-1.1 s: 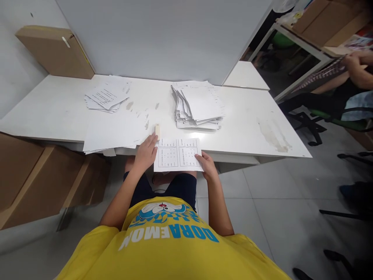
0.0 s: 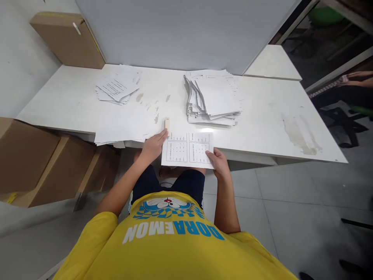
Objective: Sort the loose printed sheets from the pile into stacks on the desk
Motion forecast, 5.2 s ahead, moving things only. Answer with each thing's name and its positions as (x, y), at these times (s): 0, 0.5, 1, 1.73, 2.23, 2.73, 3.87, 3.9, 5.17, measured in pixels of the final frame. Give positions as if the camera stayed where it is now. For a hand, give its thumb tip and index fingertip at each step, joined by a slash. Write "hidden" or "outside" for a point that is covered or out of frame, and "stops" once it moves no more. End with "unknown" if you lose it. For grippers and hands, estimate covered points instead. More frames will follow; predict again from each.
printed form sheets: (187, 149) (237, 104) (230, 100) (219, 94) stops
printed form sheets: hidden hidden hidden hidden (129, 146) (162, 152) (168, 157) (167, 157) (206, 120)
left hand: (159, 141)/(169, 133) (152, 141)/(153, 127) (135, 147)/(141, 137) (129, 145)/(135, 138) (108, 143)/(109, 140) (132, 145)/(133, 137) (148, 147)/(149, 149) (148, 147)/(149, 149) (185, 122)/(182, 117)
right hand: (206, 150)/(204, 147) (244, 119)/(245, 116) unknown

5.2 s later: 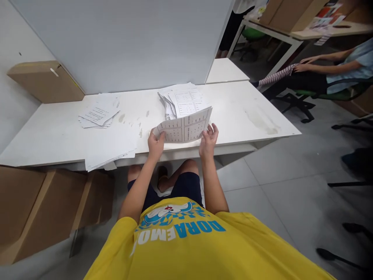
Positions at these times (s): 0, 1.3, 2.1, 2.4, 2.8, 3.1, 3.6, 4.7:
printed form sheets: (184, 127) (175, 159) (176, 157) (176, 156) (178, 155) (197, 105) (198, 103) (192, 104)
left hand: (166, 132)/(163, 129) (152, 156)/(148, 152) (156, 154)/(159, 145) (155, 153)/(159, 146) (154, 151)/(158, 146) (146, 155)/(150, 148) (130, 157)/(124, 149) (99, 156)/(106, 159)
right hand: (204, 131)/(208, 123) (192, 155)/(191, 151) (193, 154)/(193, 150) (193, 152)/(193, 149) (197, 150)/(195, 149) (212, 122)/(213, 122) (197, 112)/(209, 111) (146, 161)/(150, 148)

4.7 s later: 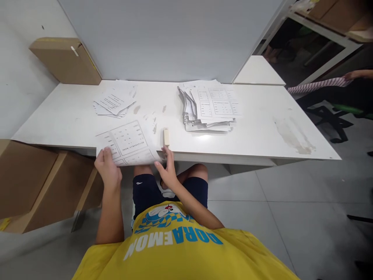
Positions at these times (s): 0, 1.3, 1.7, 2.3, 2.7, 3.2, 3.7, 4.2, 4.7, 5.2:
printed form sheets: (128, 144) (179, 160) (171, 169) (173, 169) (176, 166) (180, 161) (178, 161) (180, 180) (181, 175) (189, 160)
printed form sheets: hidden (135, 130) (139, 139) (143, 151) (146, 159) (123, 142) stops
left hand: (110, 147)/(116, 151) (113, 140)/(117, 146) (152, 146)/(147, 156) (155, 151)/(151, 158) (133, 148)/(131, 156) (117, 134)/(116, 135) (162, 172)/(160, 165) (161, 176)/(161, 172) (162, 167)/(162, 168) (167, 156)/(164, 150)
right hand: (158, 160)/(163, 145) (183, 168)/(186, 159) (180, 171)/(175, 166) (188, 166)/(181, 162) (188, 169)/(185, 163) (195, 164)/(191, 158) (211, 165)/(197, 156) (203, 181)/(198, 175) (200, 179)/(197, 172) (207, 160)/(209, 144)

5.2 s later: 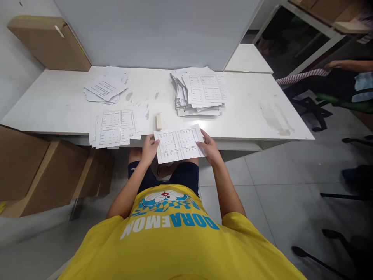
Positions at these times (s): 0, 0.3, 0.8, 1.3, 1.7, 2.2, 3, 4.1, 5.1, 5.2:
printed form sheets: (180, 144) (181, 144) (183, 143) (182, 142) (181, 142) (180, 141) (217, 108) (202, 93) stops
printed form sheets: (115, 128) (115, 128) (115, 128) (115, 128) (115, 128) (115, 128) (115, 128) (115, 128) (133, 156) (132, 156)
left hand: (159, 140)/(156, 136) (158, 140)/(156, 133) (157, 136)/(156, 130) (156, 136)/(161, 124) (154, 137)/(162, 125) (153, 136)/(161, 126) (155, 137)/(160, 124) (146, 138)/(143, 121) (116, 160)/(118, 157) (112, 155)/(111, 146)
right hand: (196, 142)/(198, 129) (198, 142)/(202, 128) (199, 140)/(203, 127) (198, 141)/(203, 128) (197, 142)/(202, 129) (198, 141)/(201, 129) (233, 115)/(239, 103) (199, 117)/(212, 114) (152, 142)/(147, 143) (151, 146)/(147, 143)

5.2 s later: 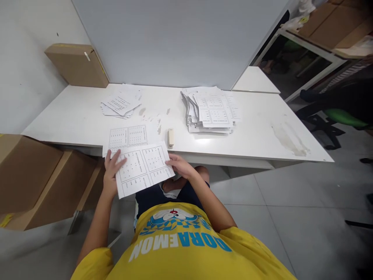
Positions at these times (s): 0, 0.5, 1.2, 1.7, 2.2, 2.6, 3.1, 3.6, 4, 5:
printed form sheets: (143, 169) (148, 162) (163, 166) (166, 165) (165, 166) (156, 172) (155, 163) (153, 167) (168, 162) (187, 168)
sheet with two printed boxes: (128, 137) (128, 137) (132, 134) (133, 133) (131, 128) (152, 150) (156, 161) (155, 166) (171, 161) (189, 168)
left hand: (127, 168)/(126, 159) (133, 149)/(128, 138) (129, 147)/(131, 142) (128, 146)/(130, 143) (111, 144)/(112, 143) (138, 173)/(139, 173) (144, 180)/(148, 171) (144, 181)/(147, 174) (135, 166)/(137, 155) (165, 157)/(162, 149)
right hand: (165, 161)/(160, 157) (164, 162)/(160, 156) (180, 168)/(177, 164) (183, 167)/(178, 162) (180, 167)/(176, 162) (167, 165)/(165, 159) (168, 163)/(166, 160) (177, 165)/(173, 160) (190, 163)/(187, 157) (206, 165)/(205, 161)

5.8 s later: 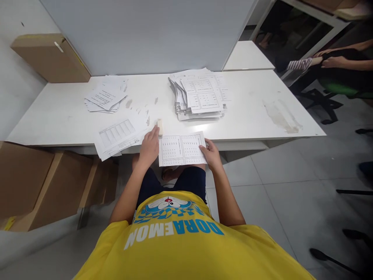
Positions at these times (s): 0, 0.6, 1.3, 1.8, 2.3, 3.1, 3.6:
printed form sheets: (182, 149) (181, 148) (215, 117) (235, 67) (217, 87) (213, 90) (213, 90)
sheet with two printed boxes: (182, 149) (181, 148) (215, 117) (235, 67) (217, 87) (213, 90) (213, 90)
sheet with printed table: (117, 135) (117, 135) (117, 135) (117, 135) (119, 136) (132, 145) (161, 148)
left hand: (156, 141)/(160, 130) (153, 143)/(163, 133) (154, 139)/(161, 129) (143, 144)/(146, 134) (135, 146)/(139, 142) (115, 146)/(118, 149) (131, 141)/(127, 132)
right hand: (199, 145)/(201, 139) (198, 145)/(201, 137) (229, 119)/(233, 112) (250, 86)/(252, 78) (213, 95)/(222, 89) (159, 142)/(154, 133) (172, 149)/(169, 148)

